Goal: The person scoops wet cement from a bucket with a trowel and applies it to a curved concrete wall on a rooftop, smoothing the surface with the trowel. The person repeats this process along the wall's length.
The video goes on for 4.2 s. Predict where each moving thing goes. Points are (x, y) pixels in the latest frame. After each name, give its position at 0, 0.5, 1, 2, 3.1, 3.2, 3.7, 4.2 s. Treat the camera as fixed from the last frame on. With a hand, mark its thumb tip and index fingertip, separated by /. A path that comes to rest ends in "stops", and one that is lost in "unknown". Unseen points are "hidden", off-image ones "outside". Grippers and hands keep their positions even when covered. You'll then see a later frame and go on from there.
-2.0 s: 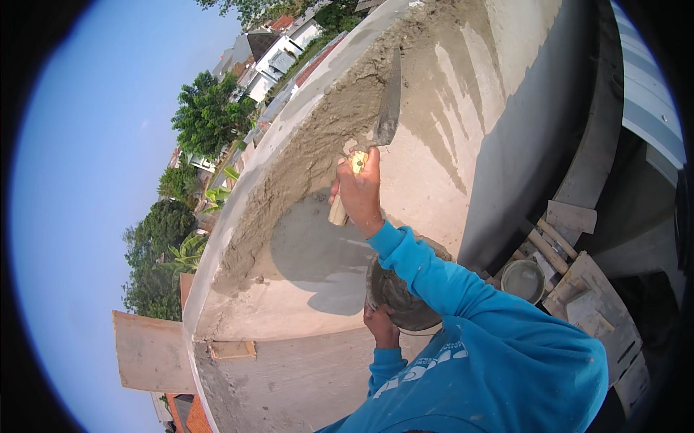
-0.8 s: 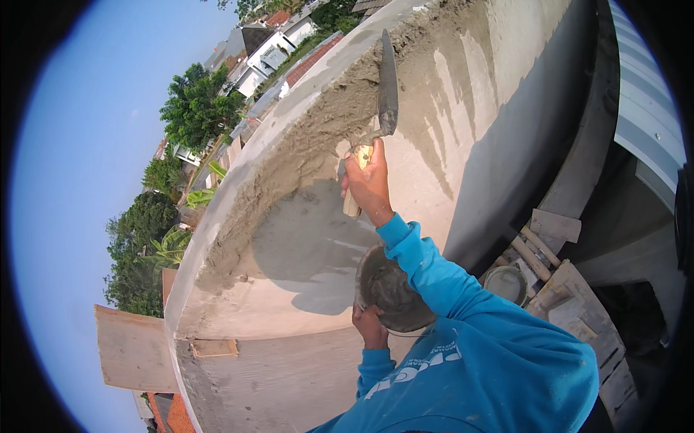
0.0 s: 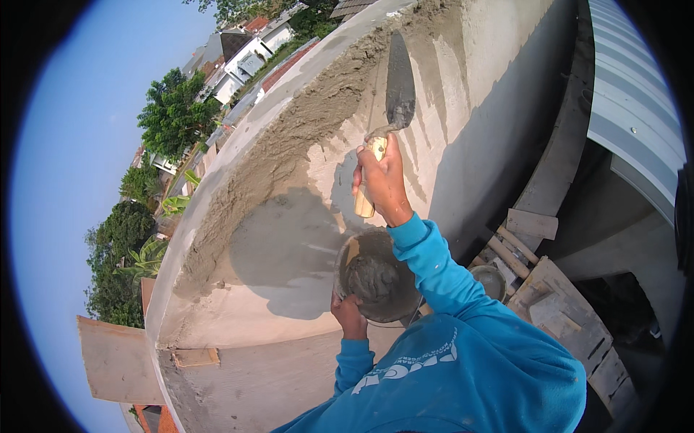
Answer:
pointed trowel with wooden handle: (397, 116) (450, 250) (420, 226) (460, 252) (495, 134) (492, 117) (405, 106) (358, 120)
white cement-coated mortar bucket: (378, 277) (410, 238) (407, 231) (431, 227) (401, 241) (396, 250) (381, 275) (380, 279)
left hand: (357, 299)/(343, 275) (384, 262)/(372, 235) (377, 256)/(368, 224) (406, 248)/(405, 212) (376, 262)/(363, 235) (372, 272)/(358, 245) (361, 299)/(345, 274) (362, 293)/(348, 268)
right hand: (375, 140)/(385, 134) (470, 284)/(470, 267) (450, 265)/(446, 249) (460, 269)/(458, 269) (468, 173)/(463, 153) (440, 137)/(449, 124) (365, 124)/(375, 124) (354, 147)/(337, 132)

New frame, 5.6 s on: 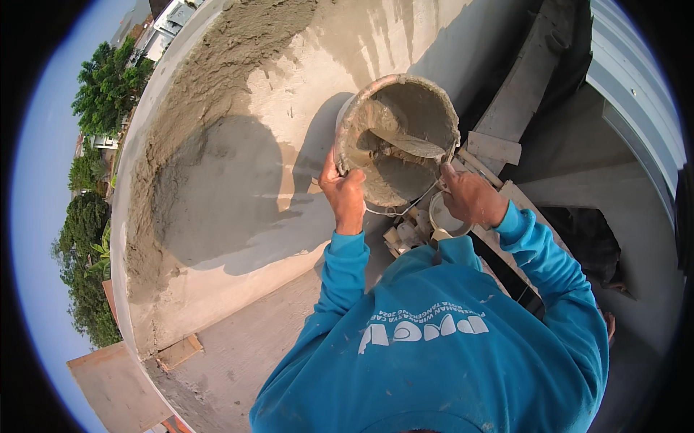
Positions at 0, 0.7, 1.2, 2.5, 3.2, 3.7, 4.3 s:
pointed trowel with wooden handle: (425, 149) (440, 132) (436, 163) (431, 173) (411, 175) (499, 77) outside
white cement-coated mortar bucket: (397, 141) (424, 142) (424, 138) (417, 139) (408, 141) (382, 157) (352, 196)
left hand: (359, 171)/(345, 134) (386, 165)/(380, 126) (384, 158)/(380, 117) (396, 163)/(404, 125) (373, 161)/(364, 127) (352, 178)/(343, 151) (333, 215)/(315, 191)
right hand: (448, 194)/(448, 171) (440, 185)/(450, 163) (448, 204)/(453, 181) (438, 196)/(440, 186) (441, 200)/(423, 204) (508, 126)/(482, 101) (337, 16)/(352, 9)

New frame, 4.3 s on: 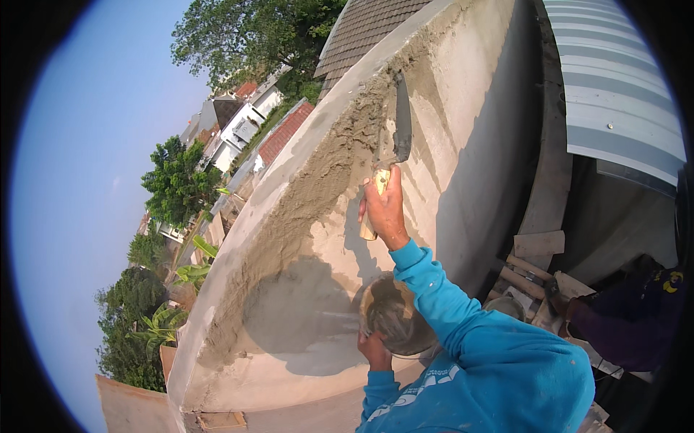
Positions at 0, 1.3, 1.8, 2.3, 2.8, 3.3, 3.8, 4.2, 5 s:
pointed trowel with wooden handle: (399, 149) (409, 131) (403, 121) (351, 176) (420, 133) (417, 82) (428, 63) (384, 114) (434, 48)
white cement-coated mortar bucket: (398, 317) (401, 318) (406, 315) (398, 319) (401, 317) (414, 309) (410, 308) (413, 308) (418, 312)
left hand: (381, 333)/(367, 314) (385, 335)/(372, 316) (388, 337)/(375, 317) (387, 338)/(373, 320) (391, 335)/(376, 317) (407, 323)/(394, 305) (408, 323)/(394, 304) stops
right hand: (365, 180)/(376, 171) (381, 156)/(389, 145) (408, 129)/(399, 143) (358, 190)/(353, 207) (416, 166)/(420, 165) (456, 97)/(445, 83) (465, 83)/(456, 73) (427, 130)/(418, 115) (460, 71)/(456, 61)

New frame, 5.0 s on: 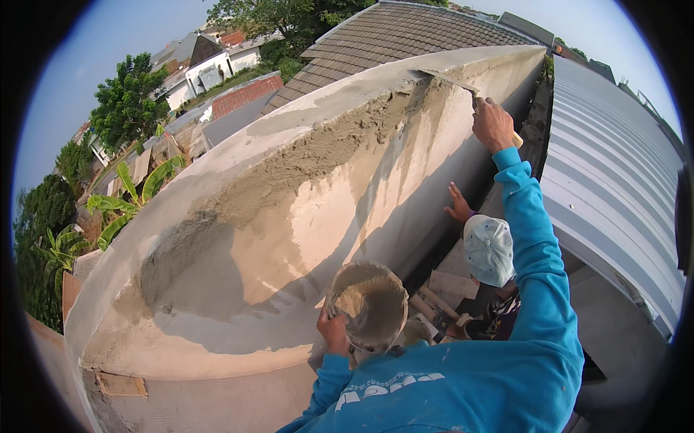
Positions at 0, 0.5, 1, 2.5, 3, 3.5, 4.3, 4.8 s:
pointed trowel with wooden handle: (466, 89) (470, 80) (461, 141) (461, 281) (439, 183) (396, 147) (343, 198) (508, 170)
white cement-coated mortar bucket: (367, 306) (384, 282) (366, 243) (480, 218) (507, 216) (547, 184) stops
left hand: (345, 318)/(334, 295) (346, 322)/(336, 299) (344, 307)/(332, 285) (399, 254)/(396, 237) (408, 246)/(413, 243) (298, 352)/(295, 346) (238, 318)/(233, 315) (230, 307)/(226, 304)
right hand: (476, 115)/(477, 107) (482, 102)/(480, 93) (471, 188)/(477, 174) (454, 308)/(458, 301) (424, 206)/(422, 200) (373, 163)/(382, 160) (326, 221)/(315, 209) (470, 152)/(481, 153)

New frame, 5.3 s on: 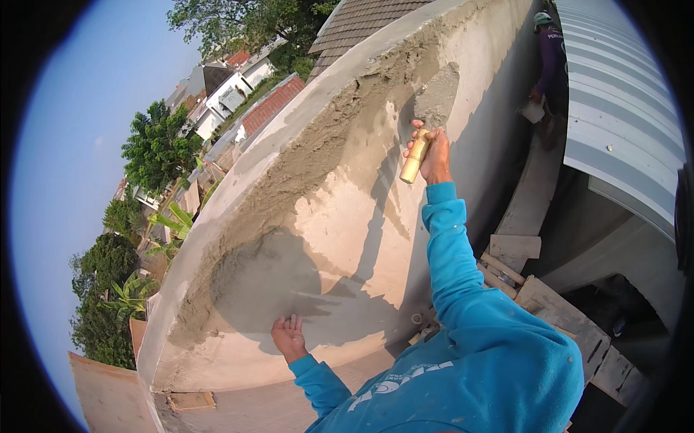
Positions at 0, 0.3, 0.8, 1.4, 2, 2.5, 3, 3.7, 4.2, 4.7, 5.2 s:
pointed trowel with wooden handle: (432, 115) (416, 101) (393, 155) (389, 117) (389, 159) (362, 155) (357, 195) (371, 137) (369, 143) (364, 178) (494, 302)
right hand: (427, 126)/(415, 122) (418, 105)/(405, 113) (400, 164)/(393, 180) (396, 130)/(389, 145) (399, 164)/(395, 183) (370, 160)/(365, 185) (367, 203)/(361, 224) (364, 160)/(369, 173) (365, 159)/(363, 173) (371, 197)/(362, 209) (491, 323)/(496, 324)

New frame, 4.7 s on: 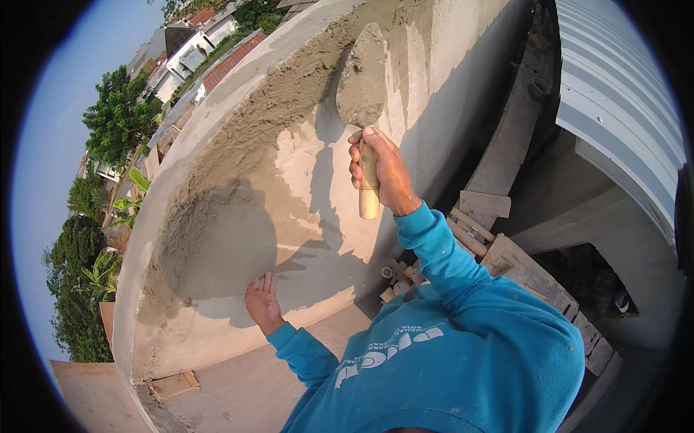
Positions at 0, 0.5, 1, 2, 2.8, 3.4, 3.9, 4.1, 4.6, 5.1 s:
pointed trowel with wooden handle: (362, 110) (476, 256) (450, 274) (454, 280) (454, 280) hidden hidden hidden hidden hidden
rectangular wooden plastering float: hidden (451, 246) (451, 246) (443, 250) (465, 170) (429, 54) (408, 31) (416, 31) (413, 39) (426, 16)
left hand: (252, 283)/(256, 279) (253, 289)/(251, 288) (260, 289)/(246, 284) (259, 281)/(243, 278) (289, 286)/(261, 291) (220, 308)/(211, 322) (224, 309)/(214, 322) (223, 311)/(213, 323) (225, 309)/(215, 324) (230, 309)/(217, 321)
right hand: (367, 132)/(355, 146) (472, 278)/(475, 279) (449, 295)/(455, 297) (458, 260)/(465, 250) (488, 170)/(471, 164) (429, 49)/(440, 40) (408, 32)/(428, 16) (413, 29)/(431, 17) (406, 36)/(427, 24) (422, 10)/(439, 3)

